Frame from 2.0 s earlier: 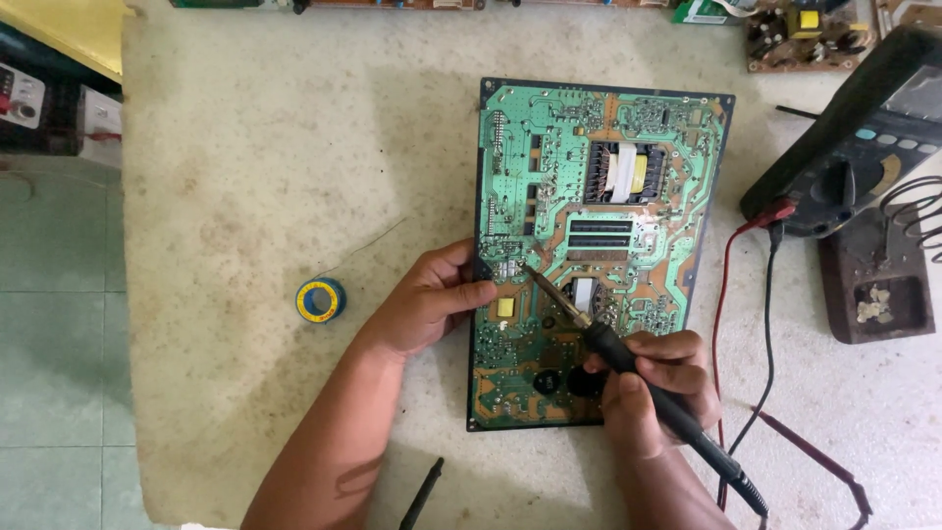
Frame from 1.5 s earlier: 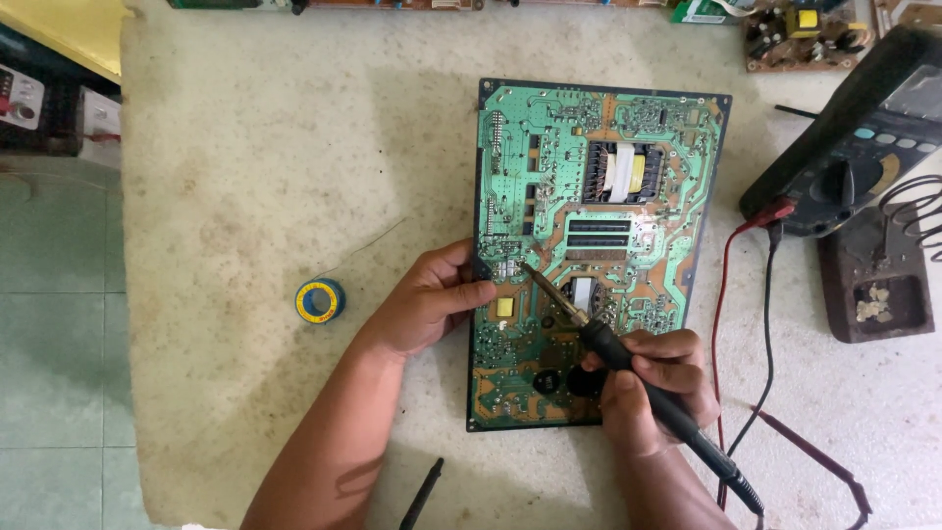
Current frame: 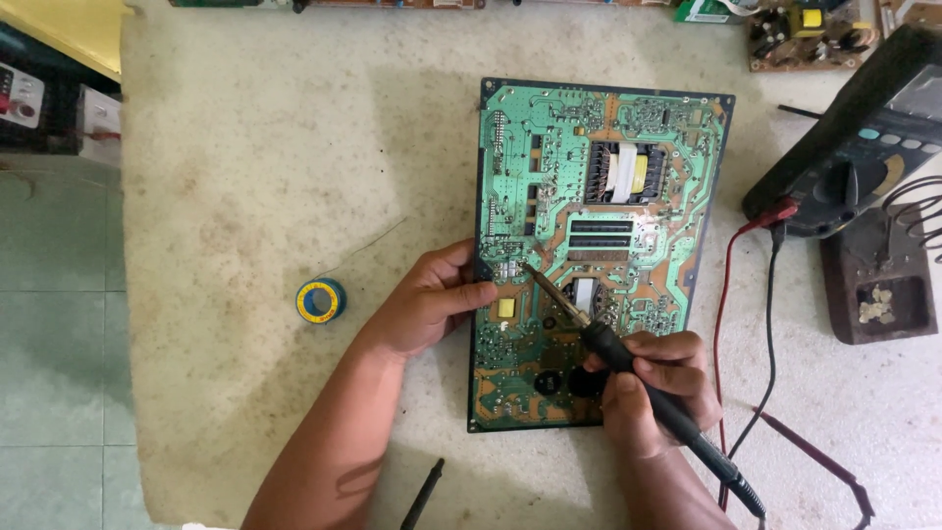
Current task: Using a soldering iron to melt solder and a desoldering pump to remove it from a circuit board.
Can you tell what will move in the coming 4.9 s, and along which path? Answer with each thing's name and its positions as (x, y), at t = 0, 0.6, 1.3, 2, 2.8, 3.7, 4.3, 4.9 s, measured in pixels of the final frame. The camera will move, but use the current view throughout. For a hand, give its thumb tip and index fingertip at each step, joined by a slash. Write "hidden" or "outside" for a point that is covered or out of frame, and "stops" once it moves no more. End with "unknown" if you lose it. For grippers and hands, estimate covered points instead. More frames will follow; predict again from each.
black soldering iron: (637, 377) (639, 378) (723, 401) (709, 391) (708, 385) (707, 384) (706, 386) (719, 401)
right hand: (629, 377)/(639, 377) (635, 376)/(641, 378) (720, 424)/(743, 402) (709, 396)/(718, 397) (705, 390)/(714, 393) (703, 391)/(713, 392) (704, 390)/(714, 393) (758, 442)/(741, 397)

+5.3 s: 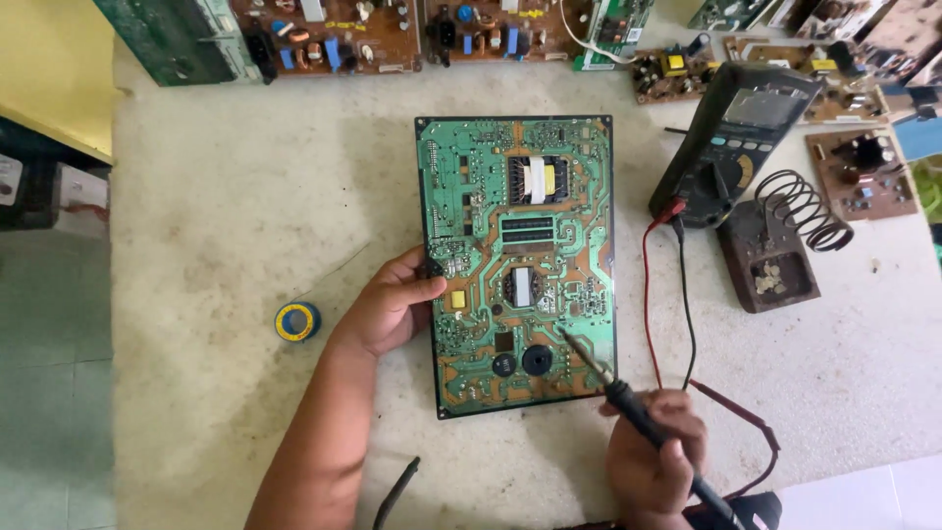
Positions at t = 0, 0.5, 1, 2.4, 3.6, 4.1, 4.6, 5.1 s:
green circuit board with black frame: (520, 262) (524, 275) (525, 280) (524, 280) (524, 278) (525, 279) (526, 312) (524, 319)
black soldering iron: (648, 427) (655, 475) stops
left hand: (445, 284)/(459, 247) (447, 288)/(461, 243) (448, 288)/(458, 246) (448, 291)/(461, 247) (448, 289)/(459, 245) (447, 287)/(460, 248) (450, 312)/(460, 273) (441, 322)/(422, 274)
right hand: (674, 450)/(657, 425) (720, 482)/(667, 470) (719, 477)/(667, 467) (715, 472)/(663, 463) stops

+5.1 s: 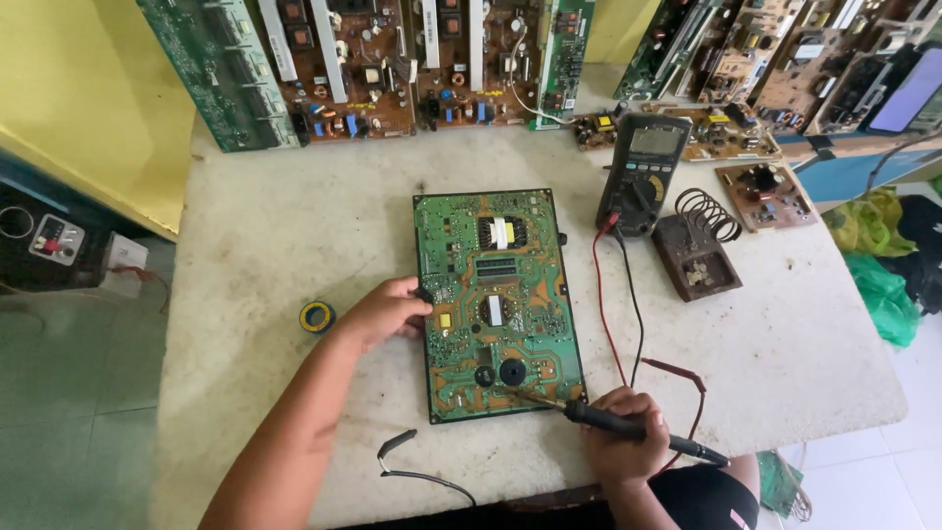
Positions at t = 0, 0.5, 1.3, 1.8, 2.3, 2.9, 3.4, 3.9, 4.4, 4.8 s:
black desoldering pump: hidden hidden (416, 252) (389, 244) (329, 221) (305, 254) (346, 268) (353, 277) (344, 308) (345, 309)
left hand: (431, 308)/(417, 278) (417, 256)/(414, 235) (409, 259)/(421, 257) (381, 249)/(385, 242) (284, 226)/(293, 236) (366, 320)/(360, 304) (385, 277)/(391, 294) (378, 284)/(378, 254) (328, 317)/(374, 328) (327, 313)/(374, 324)

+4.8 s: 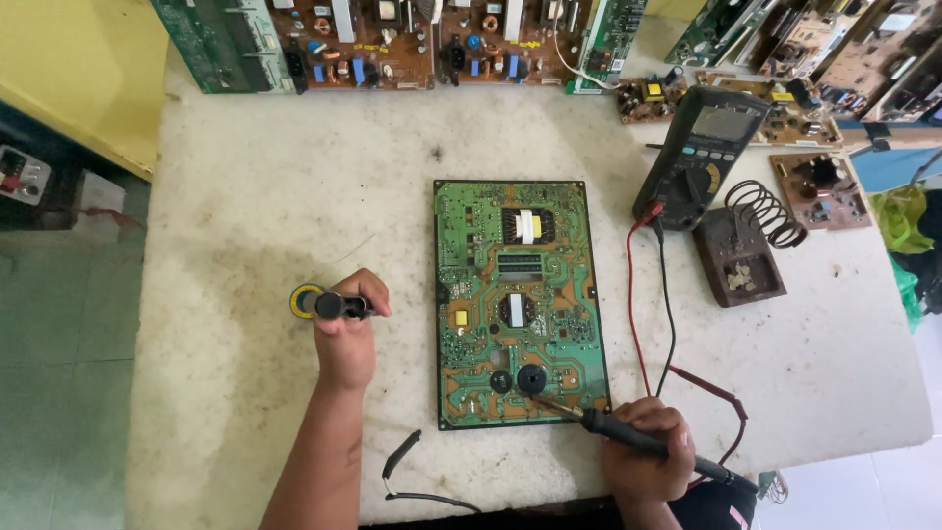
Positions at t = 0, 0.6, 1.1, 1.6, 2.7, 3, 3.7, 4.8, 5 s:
black soldering iron: (634, 437) (634, 436) (634, 437) (634, 438) (635, 439) (642, 437) (596, 390) stops
black desoldering pump: (349, 306) (353, 311) (374, 307) (356, 327) (333, 310) (319, 310) (392, 264) (418, 289) (430, 290)
left hand: (328, 316)/(382, 320) (307, 320)/(375, 326) (349, 301)/(398, 310) (345, 330)/(323, 299) (363, 344)/(351, 282) (349, 335)/(342, 311) (410, 286)/(426, 275) (407, 282)/(440, 318) (424, 287)/(449, 323)
right hand: (681, 432)/(641, 432) (680, 434)/(642, 431) (682, 434)/(641, 432) (681, 435)/(642, 434) (679, 438)/(641, 436) (687, 433)/(649, 433) (577, 383)/(589, 390) (567, 385)/(582, 389) (566, 383)/(582, 388)

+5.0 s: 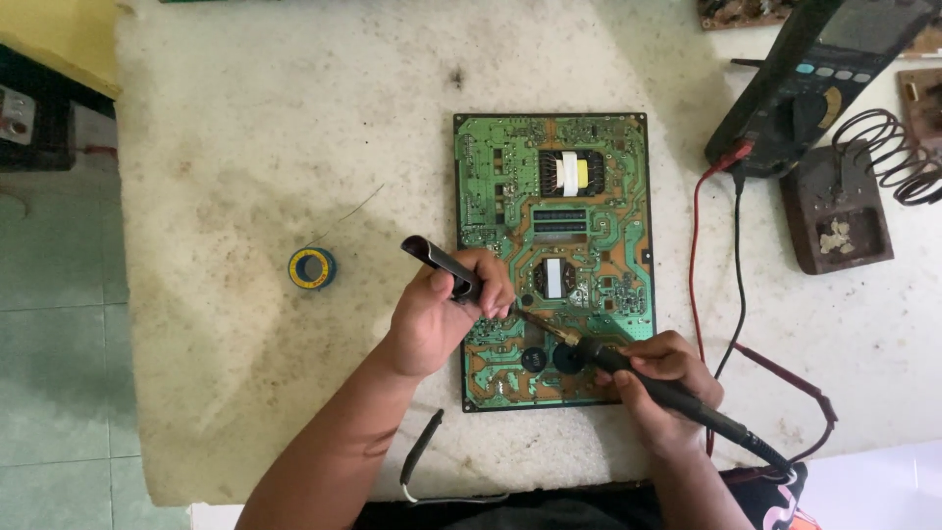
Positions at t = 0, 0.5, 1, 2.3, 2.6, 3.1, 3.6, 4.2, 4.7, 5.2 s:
black soldering iron: (648, 384) (648, 384) (649, 385) (649, 383) (648, 382) (668, 384) (703, 392) (721, 399) (711, 385) (710, 384)
black desoldering pump: (458, 274) (464, 272) (457, 272) (466, 272) (458, 276) (293, 318) (295, 394) (299, 350) (306, 341) (304, 338)
left hand: (451, 274)/(482, 311) (457, 272)/(487, 309) (451, 269)/(476, 306) (490, 310)/(493, 306) (483, 310)/(484, 309) (218, 364)/(332, 322) (244, 455)/(336, 383) (304, 342)/(303, 334) (293, 335)/(308, 315) (290, 334)/(309, 314)
right hand: (619, 371)/(638, 378) (619, 370)/(638, 377) (618, 371)/(637, 377) (619, 369)/(639, 379) (621, 368)/(640, 376) (664, 378)/(663, 377) (703, 385)/(706, 387) (734, 401)/(721, 395) (739, 388)/(717, 377) (739, 388)/(720, 376)

